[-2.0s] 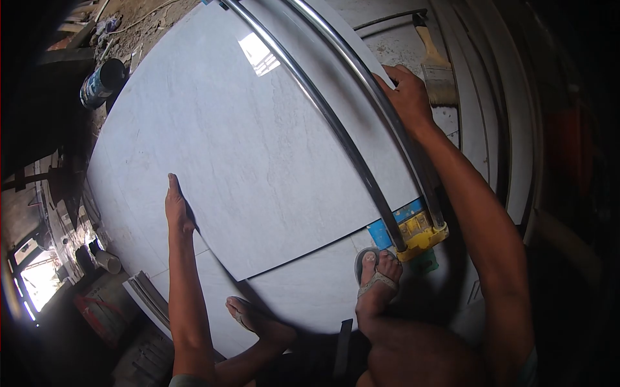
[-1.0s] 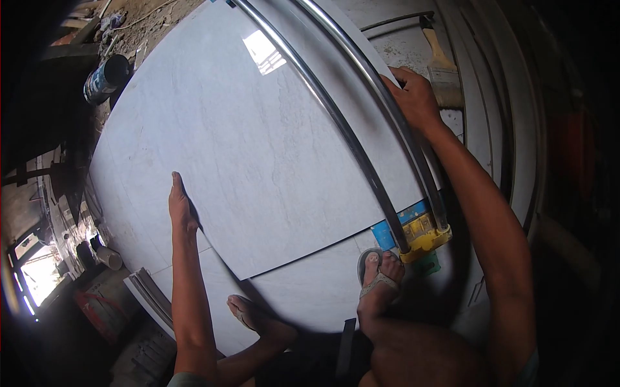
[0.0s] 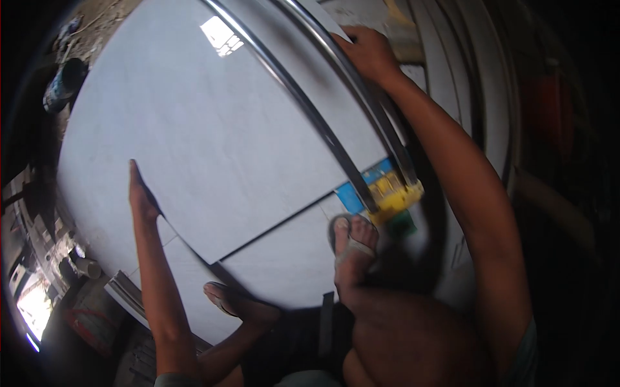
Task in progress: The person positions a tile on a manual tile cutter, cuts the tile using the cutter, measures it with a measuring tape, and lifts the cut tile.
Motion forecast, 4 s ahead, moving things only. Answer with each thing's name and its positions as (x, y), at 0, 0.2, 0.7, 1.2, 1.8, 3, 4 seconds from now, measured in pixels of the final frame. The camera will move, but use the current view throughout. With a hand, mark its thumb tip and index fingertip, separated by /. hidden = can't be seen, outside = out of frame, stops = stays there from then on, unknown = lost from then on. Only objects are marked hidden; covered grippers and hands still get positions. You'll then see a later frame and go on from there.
right hand: (324, 37)/(334, 34) (327, 39)/(341, 35) (325, 37)/(341, 38) (328, 33)/(339, 42) (324, 33)/(338, 40) (325, 29)/(366, 44) (324, 30)/(344, 42)

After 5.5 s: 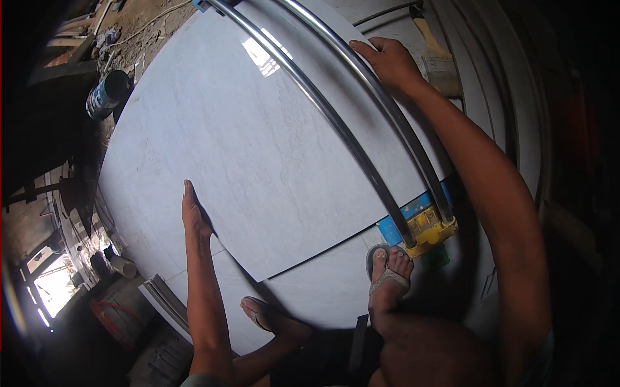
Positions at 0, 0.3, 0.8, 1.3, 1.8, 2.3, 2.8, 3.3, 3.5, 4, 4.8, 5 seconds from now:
large white marble-look tile: (291, 126) (290, 127) (282, 122) (275, 119) (277, 123) (283, 121) (284, 125) (289, 149) (293, 151) (293, 160) stops
blue sliding lever handle of the tile cutter: hidden hidden hidden hidden (442, 235) (460, 246) (457, 253) (457, 241) stops

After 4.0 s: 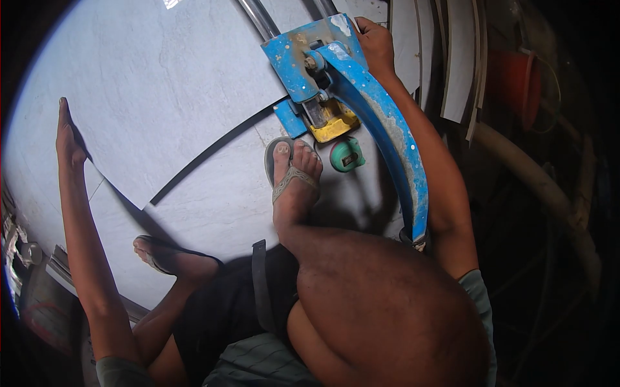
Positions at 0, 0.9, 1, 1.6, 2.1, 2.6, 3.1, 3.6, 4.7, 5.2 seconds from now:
large white marble-look tile: (179, 44) (180, 43) (180, 43) (174, 36) (160, 11) (171, 26) (168, 21) (166, 20) (164, 29) (163, 34)
blue sliding lever handle of the tile cutter: (389, 114) (389, 114) (389, 114) (389, 114) (389, 114) (389, 114) (381, 70) hidden hidden hidden
left hand: (65, 97)/(74, 100) (65, 97)/(78, 100) (65, 97)/(78, 100) (65, 99)/(86, 95) (67, 99)/(82, 100) (68, 103)/(85, 103) (68, 101)/(87, 100) (67, 99)/(83, 98) unknown
right hand: (340, 22)/(347, 29) (345, 20)/(352, 35) (344, 20)/(352, 36) (340, 18)/(356, 32) (338, 22)/(353, 35) (423, 221)/(409, 189) (411, 240)/(396, 232) unknown

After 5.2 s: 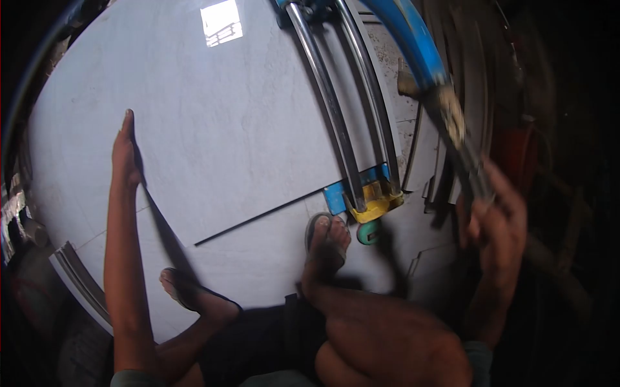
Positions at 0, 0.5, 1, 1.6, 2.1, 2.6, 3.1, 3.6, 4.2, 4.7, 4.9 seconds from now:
large white marble-look tile: (232, 89) (229, 87) (236, 90) (241, 92) (245, 93) (242, 92) (241, 93) (242, 95) (228, 89) (226, 85) (224, 83)
blue sliding lever handle of the tile cutter: (412, 39) (417, 143) (418, 187) (415, 208) (413, 211) (411, 210) (413, 211) (411, 209) (412, 208) (385, 29) outside
left hand: (131, 112)/(146, 113) (131, 112)/(139, 115) (132, 112)/(135, 112) (131, 111)/(136, 112) (129, 117)/(128, 110) (129, 114)/(128, 111) (131, 112)/(131, 113) (132, 110)/(134, 112) (131, 112)/(142, 116) (131, 111)/(138, 124) (131, 111)/(136, 125)
right hand: (477, 202)/(463, 156) (435, 325)/(431, 306) (419, 305)/(419, 295) (411, 312)/(412, 306) (405, 307)/(409, 303) (405, 308)/(407, 302) (410, 309)/(415, 297) (409, 305)/(416, 296) (411, 298)/(415, 292) (412, 160)/(419, 165) outside/(378, 29)

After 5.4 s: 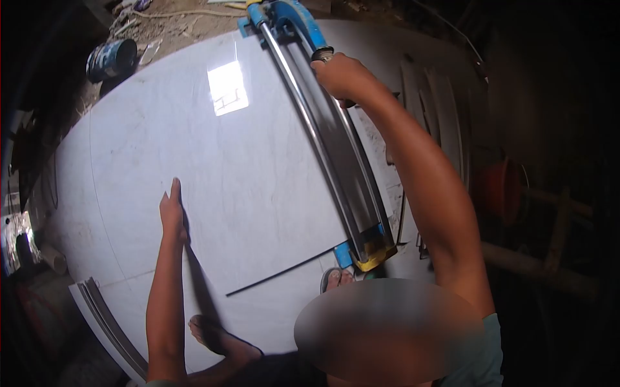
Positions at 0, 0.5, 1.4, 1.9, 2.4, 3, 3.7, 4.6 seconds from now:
large white marble-look tile: (266, 157) (271, 160) (269, 156) (266, 157) (266, 159) (259, 155) (241, 154) (241, 154)
blue sliding lever handle of the tile cutter: (300, 17) (303, 4) stops
narrow white tile strip: hidden hidden hidden hidden (371, 140) (388, 137) (520, 93) hidden
left hand: (178, 179)/(179, 188) (177, 178)/(177, 186) (176, 177)/(173, 189) (176, 178)/(179, 186) (174, 177)/(180, 182) (173, 178)/(181, 183) (155, 160)/(143, 155) (172, 246)/(161, 279)
right hand: (315, 66)/(331, 73) (321, 31)/(325, 41) (320, 28)/(330, 42) (329, 8)/(326, 36) (366, 130)/(362, 143) (383, 132)/(380, 146) (479, 96)/(470, 122) (435, 294)/(472, 238)

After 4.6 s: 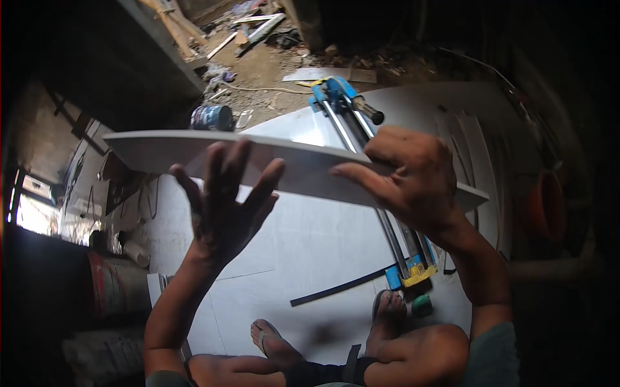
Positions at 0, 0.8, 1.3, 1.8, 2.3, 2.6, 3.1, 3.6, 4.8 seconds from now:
large white marble-look tile: (312, 218) (312, 218) (312, 218) (312, 218) (312, 218) (312, 218) (312, 218) (321, 196) (296, 208)
narrow white tile strip: (295, 169) (174, 294) (152, 306) (155, 313) (159, 314) (161, 319) (161, 300) stops
left hand: (274, 195)/(282, 160) (215, 316)/(187, 283) (173, 335)/(151, 326) (174, 342)/(156, 333) (176, 343)/(158, 333) (178, 338)/(156, 326) (226, 276)/(220, 257) (255, 201)/(256, 211) (227, 206)/(236, 221)
right hand: (343, 173)/(381, 171) (287, 310)/(288, 302) (335, 293)/(330, 283) (332, 290)/(328, 281) (324, 289)/(317, 280) (326, 282)/(323, 276) (343, 273)/(348, 263) (370, 276)/(369, 281) (353, 276)/(358, 282)

